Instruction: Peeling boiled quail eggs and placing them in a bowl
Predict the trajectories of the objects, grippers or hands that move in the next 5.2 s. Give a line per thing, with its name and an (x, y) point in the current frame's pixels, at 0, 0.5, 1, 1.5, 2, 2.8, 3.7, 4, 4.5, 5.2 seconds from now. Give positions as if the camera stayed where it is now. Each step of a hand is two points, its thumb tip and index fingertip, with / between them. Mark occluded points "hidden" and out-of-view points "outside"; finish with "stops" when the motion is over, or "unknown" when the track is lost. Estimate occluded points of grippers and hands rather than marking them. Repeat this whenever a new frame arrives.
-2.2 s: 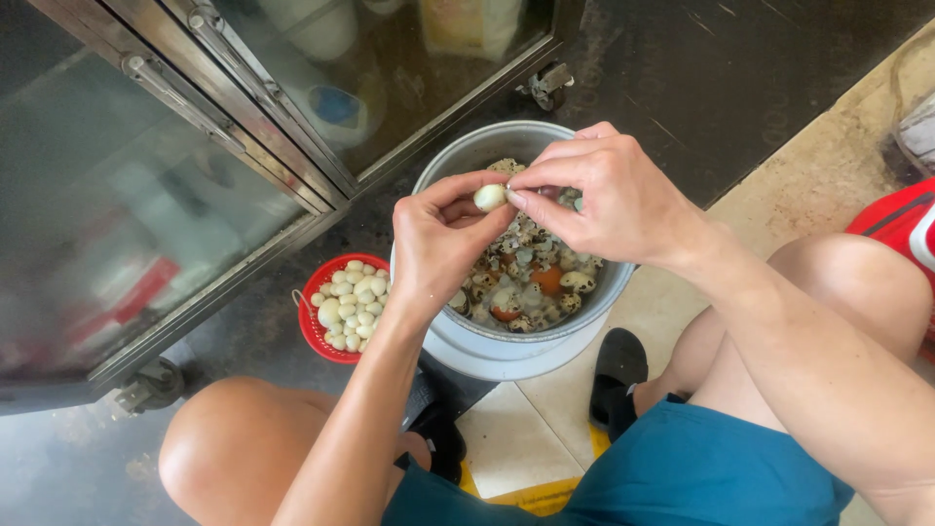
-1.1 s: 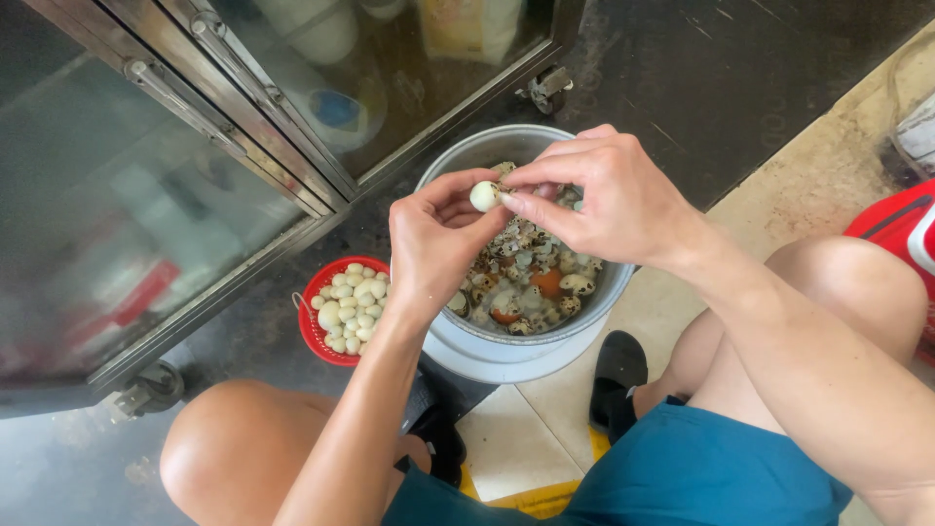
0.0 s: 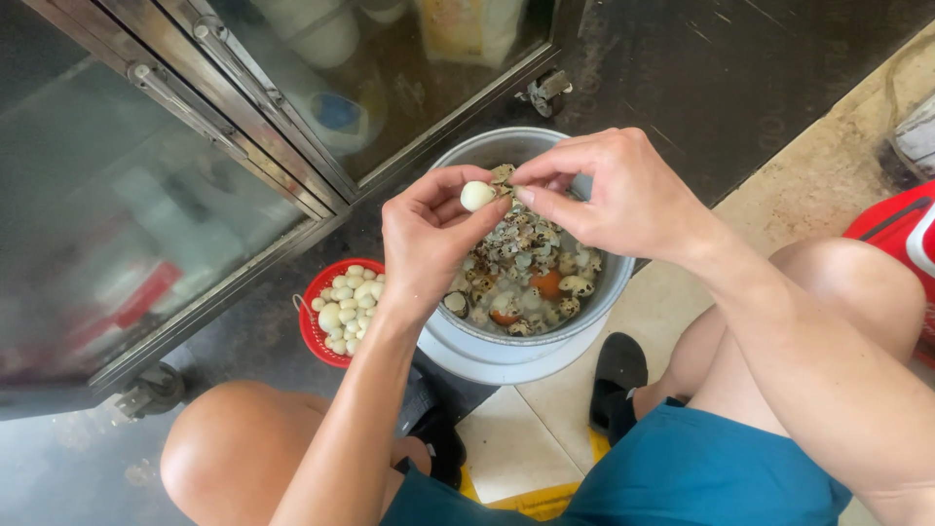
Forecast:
white peeled quail egg: (478, 196) (486, 204) (491, 202) (480, 190) (492, 196) (491, 192) hidden hidden (510, 227) (348, 258)
left hand: (507, 205)/(492, 182) (514, 210)/(496, 191) (521, 211)/(498, 190) (509, 207)/(495, 162) (513, 209)/(504, 175) (488, 194)/(495, 163) (508, 285)/(499, 286) (490, 295)/(490, 287) (519, 256)/(520, 184) (353, 273)/(351, 259)
right hand: (519, 197)/(509, 185) (506, 206)/(502, 199) (517, 201)/(510, 199) (520, 195)/(526, 193) (514, 198)/(506, 191) (526, 171)/(522, 179) (550, 297)/(559, 279) (529, 303)/(545, 281) (509, 218)/(511, 215) (571, 265)/(576, 259)

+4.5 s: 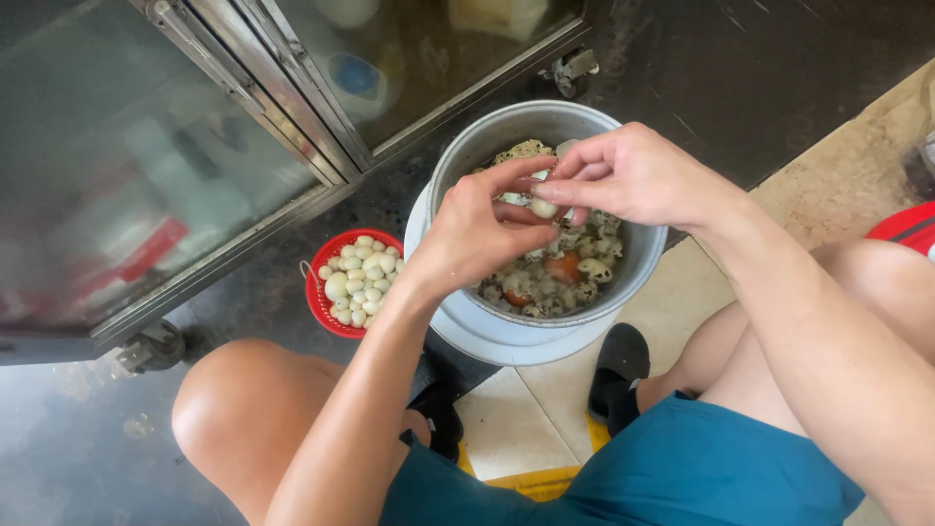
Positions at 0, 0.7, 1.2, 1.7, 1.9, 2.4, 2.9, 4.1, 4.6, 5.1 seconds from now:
white peeled quail egg: (542, 206) (362, 227) hidden hidden hidden hidden hidden hidden hidden hidden
speckled quail egg: hidden hidden hidden (568, 219) (548, 206) (550, 178) (547, 170) (548, 178) (541, 177) (553, 176)
left hand: (551, 236)/(556, 161) (367, 244)/(366, 230) (356, 283)/(353, 267) (336, 261)/(335, 264) (350, 153)/(354, 152) (538, 166)/(549, 164) (534, 167)/(544, 146) (533, 175)/(544, 161) (533, 169)/(540, 159) (539, 183)/(545, 159)
right hand: (542, 196)/(543, 193) (592, 251)/(598, 245) (587, 264)/(621, 244) (561, 239)/(549, 206) (542, 235)/(538, 198) (548, 194)/(549, 159) (555, 175)/(558, 155) (579, 150)/(575, 151) (564, 170)/(557, 166) (576, 157)/(572, 158)

